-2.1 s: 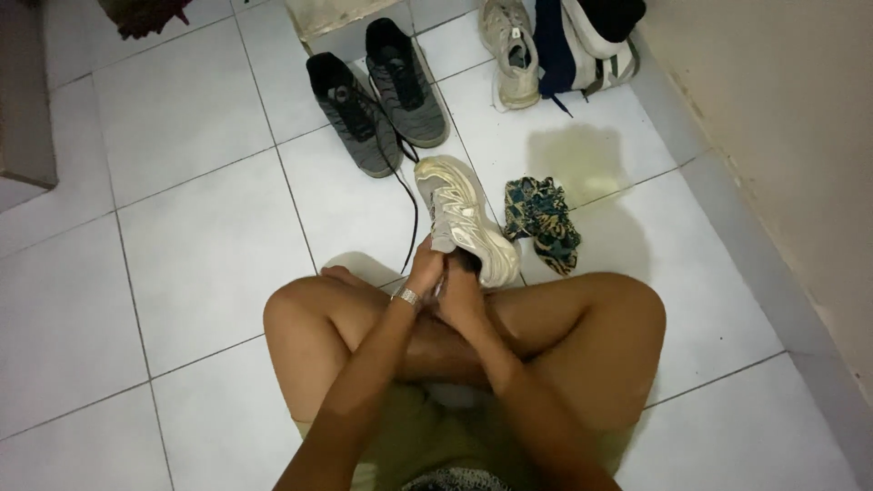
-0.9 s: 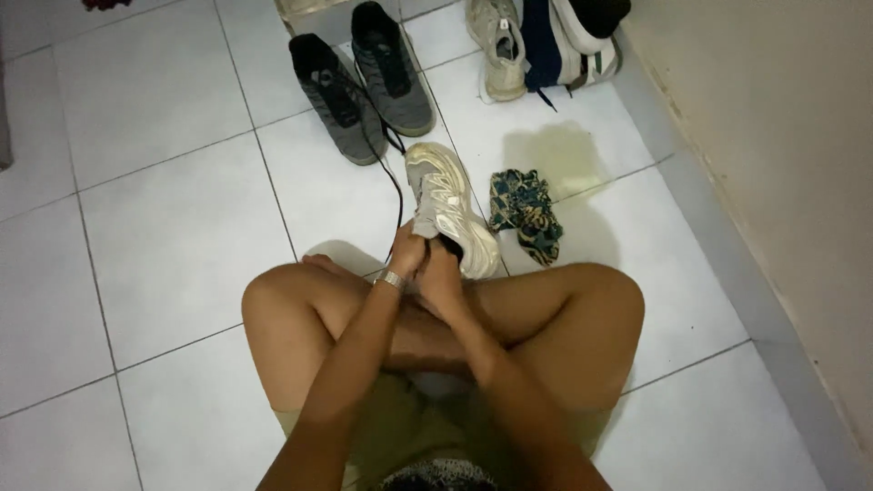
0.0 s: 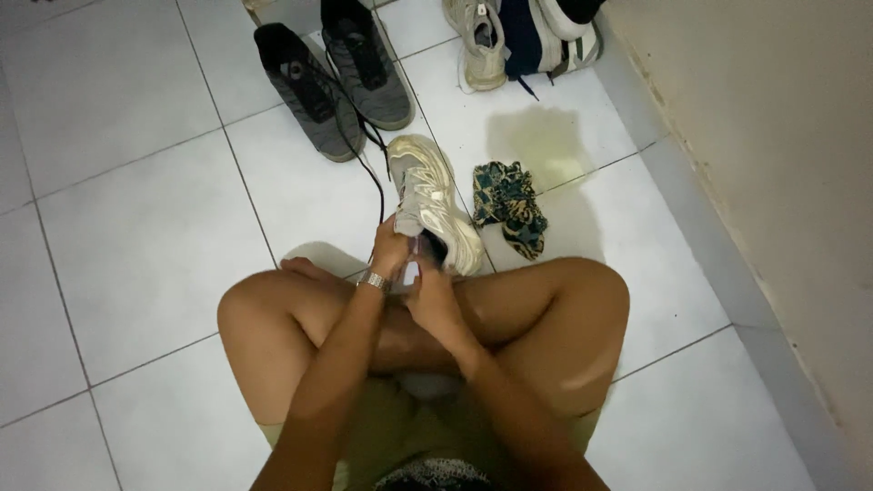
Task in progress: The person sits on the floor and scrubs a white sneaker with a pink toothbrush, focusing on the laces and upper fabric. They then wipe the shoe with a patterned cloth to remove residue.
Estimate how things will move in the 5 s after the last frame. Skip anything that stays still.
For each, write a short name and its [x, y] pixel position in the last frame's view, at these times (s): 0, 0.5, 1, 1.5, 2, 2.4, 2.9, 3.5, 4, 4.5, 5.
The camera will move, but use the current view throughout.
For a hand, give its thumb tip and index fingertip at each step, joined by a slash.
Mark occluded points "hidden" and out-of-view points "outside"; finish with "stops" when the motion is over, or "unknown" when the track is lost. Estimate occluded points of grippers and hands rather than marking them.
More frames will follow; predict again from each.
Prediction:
white sneaker: [431, 203] [406, 170] [396, 170] [386, 176] [434, 174] [432, 163] [457, 169] [457, 178] [451, 180] stops
pink toothbrush: [416, 271] [409, 254] [409, 256] [414, 247] [423, 255] [425, 253] [439, 243] [432, 254] [456, 239] [438, 247] [461, 228]
left hand: [411, 233]/[416, 214] [392, 210]/[383, 183] [389, 210]/[371, 182] [394, 218]/[383, 206] [422, 217]/[392, 173] [427, 231]/[395, 183] [432, 210]/[407, 176] [427, 221]/[398, 187] [418, 220]/[387, 188] [420, 219]/[384, 204] [436, 225]/[392, 196]
right hand: [417, 274]/[411, 256] [409, 255]/[401, 237] [412, 261]/[404, 252] [415, 295]/[420, 259] [418, 293]/[424, 260] [416, 302]/[429, 261] [430, 276]/[443, 254] [427, 286]/[431, 266] [454, 261]/[457, 244] [439, 276]/[444, 251] [450, 253]/[456, 242]

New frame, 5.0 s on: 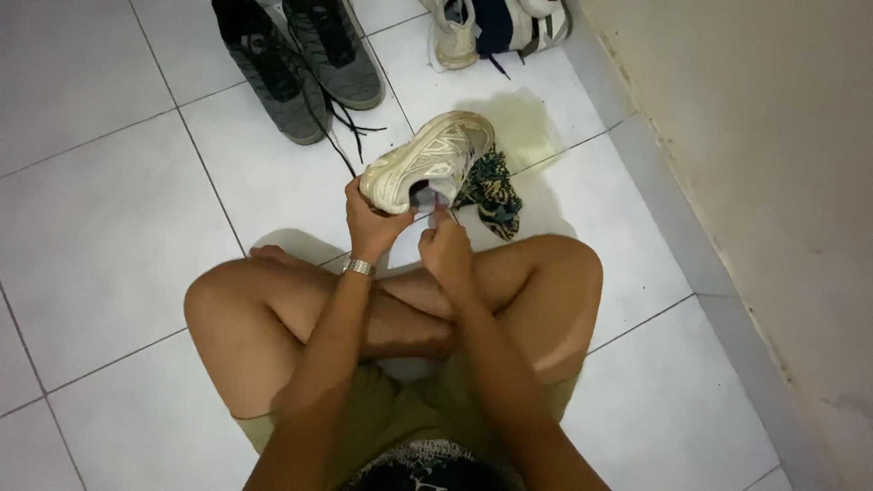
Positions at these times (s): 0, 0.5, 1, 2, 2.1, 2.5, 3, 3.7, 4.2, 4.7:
pink toothbrush: [438, 209] [422, 214] [433, 215] [430, 213] [439, 210] [442, 207] [426, 212] [428, 211] [421, 218] [425, 208]
left hand: [413, 205]/[368, 176] [420, 209]/[362, 169] [423, 215]/[364, 167] [427, 217]/[369, 164] [427, 218]/[371, 165] [431, 218]/[370, 166] [429, 214]/[364, 170] [428, 216]/[359, 168] [422, 212]/[359, 169] [425, 208]/[358, 169]
right hand: [427, 234]/[432, 223] [420, 242]/[420, 221] [429, 229]/[424, 218] [429, 232]/[429, 214] [433, 225]/[433, 206] [436, 222]/[437, 205] [427, 237]/[423, 234] [427, 219]/[422, 205] [421, 225]/[417, 214] [419, 220]/[414, 209]

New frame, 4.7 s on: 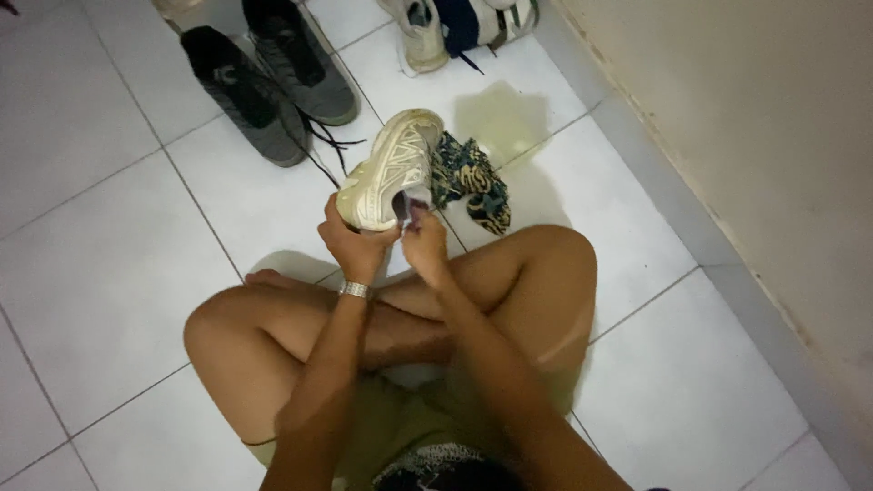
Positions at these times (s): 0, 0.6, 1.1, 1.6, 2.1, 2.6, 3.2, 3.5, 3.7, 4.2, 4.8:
left hand: [410, 215]/[340, 187] [391, 205]/[332, 193] [395, 204]/[335, 191] [414, 218]/[345, 188] [413, 227]/[346, 189] [418, 228]/[355, 188] [418, 225]/[350, 189] [416, 224]/[348, 189] [417, 225]/[352, 187] [413, 224]/[347, 193] [404, 217]/[331, 191]
right hand: [409, 228]/[403, 218] [406, 243]/[401, 227] [405, 238]/[404, 219] [414, 240]/[414, 220] [421, 236]/[414, 231] [415, 237]/[418, 237] [419, 227]/[423, 227] [420, 225]/[426, 238] [420, 220]/[430, 225] [422, 223]/[426, 235] [408, 237]/[412, 246]

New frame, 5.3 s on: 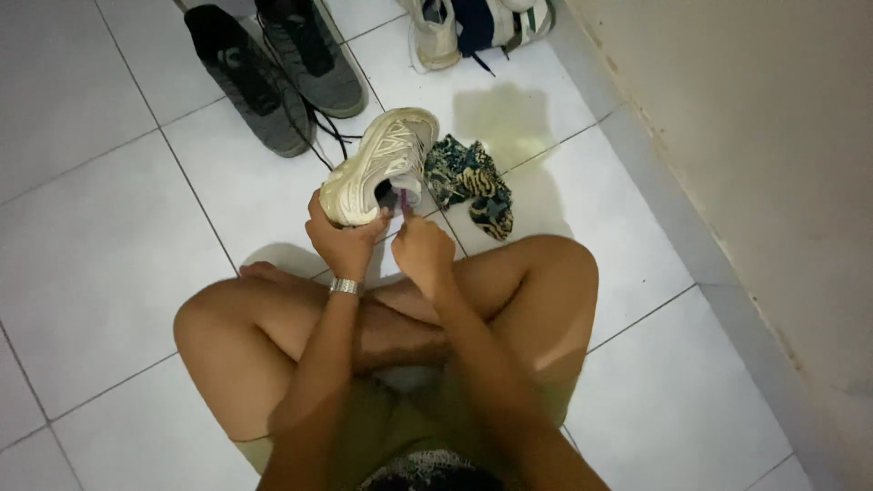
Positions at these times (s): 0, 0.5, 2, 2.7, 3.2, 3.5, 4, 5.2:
white sneaker: [381, 168] [381, 173] [396, 176] [397, 180] stops
pink toothbrush: [405, 207] [402, 225] [443, 151] [452, 161] stops
left hand: [389, 203]/[326, 185] [387, 206]/[325, 189] [395, 231]/[378, 241] [404, 216]/[402, 187] [399, 203]/[400, 189] [392, 206]/[400, 189] [388, 209]/[395, 189] [398, 213]/[404, 200]
right hand: [401, 234]/[406, 247] [407, 256]/[410, 250] [448, 175]/[445, 177] [442, 194]/[448, 166] [420, 207]/[422, 186] [427, 203]/[428, 193] [433, 191]/[426, 177] [405, 308]/[403, 300]

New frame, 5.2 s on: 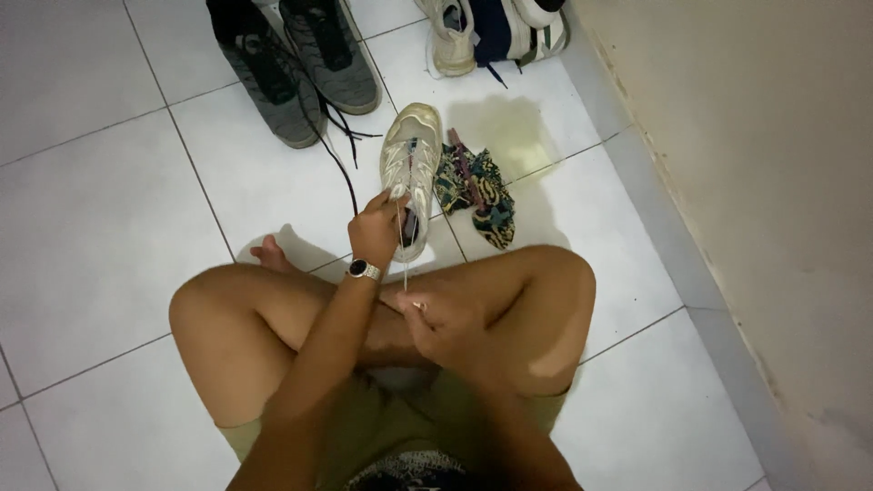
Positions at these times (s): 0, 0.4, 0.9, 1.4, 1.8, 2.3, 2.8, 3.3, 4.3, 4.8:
white sneaker: [411, 177] [397, 179] [395, 177] [395, 180] [401, 177] [407, 183] [410, 190] [411, 186] [402, 207] [403, 193]
left hand: [400, 208]/[408, 197] [384, 208]/[389, 203] [436, 249]/[445, 255] [440, 252]/[451, 255] [410, 211]/[422, 216] [407, 205]/[415, 200] [414, 214]/[424, 213] [418, 212]/[420, 206] [366, 255]/[378, 247] [263, 315]/[231, 297]
right hand: [406, 302]/[405, 294] [414, 286]/[426, 277] [437, 284]/[448, 290] [447, 291]/[447, 282] [423, 305]/[428, 303] [422, 323]/[428, 326] [427, 319]/[434, 322] [432, 322]/[436, 330] [439, 114]/[447, 115] [426, 130]/[426, 108]

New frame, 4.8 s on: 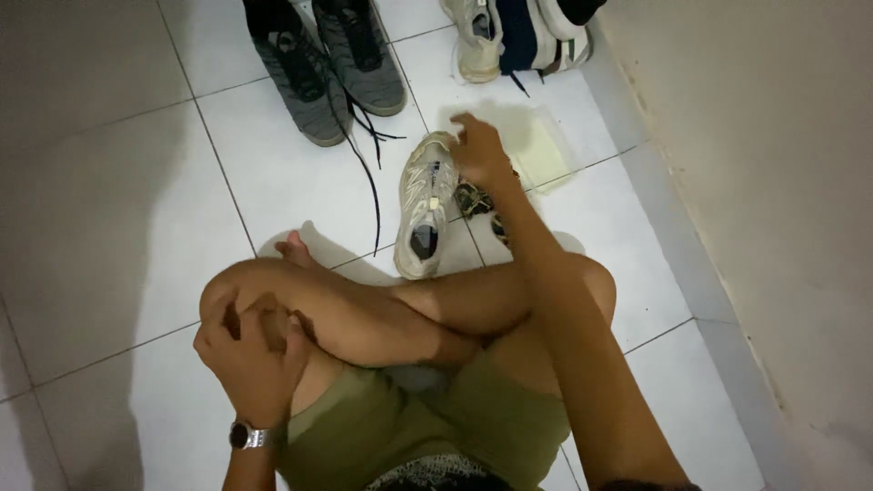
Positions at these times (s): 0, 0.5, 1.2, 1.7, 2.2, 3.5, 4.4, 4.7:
left hand: [298, 320]/[268, 301] [290, 328]/[266, 320] [287, 372]/[263, 355] [440, 221]/[400, 192] [413, 249]/[392, 230] [412, 242]/[407, 242] [397, 246]/[392, 242] [396, 245]/[390, 239]
right hand: [452, 145]/[454, 124] [443, 193]/[443, 183] [467, 158]/[472, 157] [454, 142]/[453, 131] [436, 191]/[445, 176] [448, 239]/[446, 232] [502, 189]/[501, 185] [497, 184]/[505, 170]

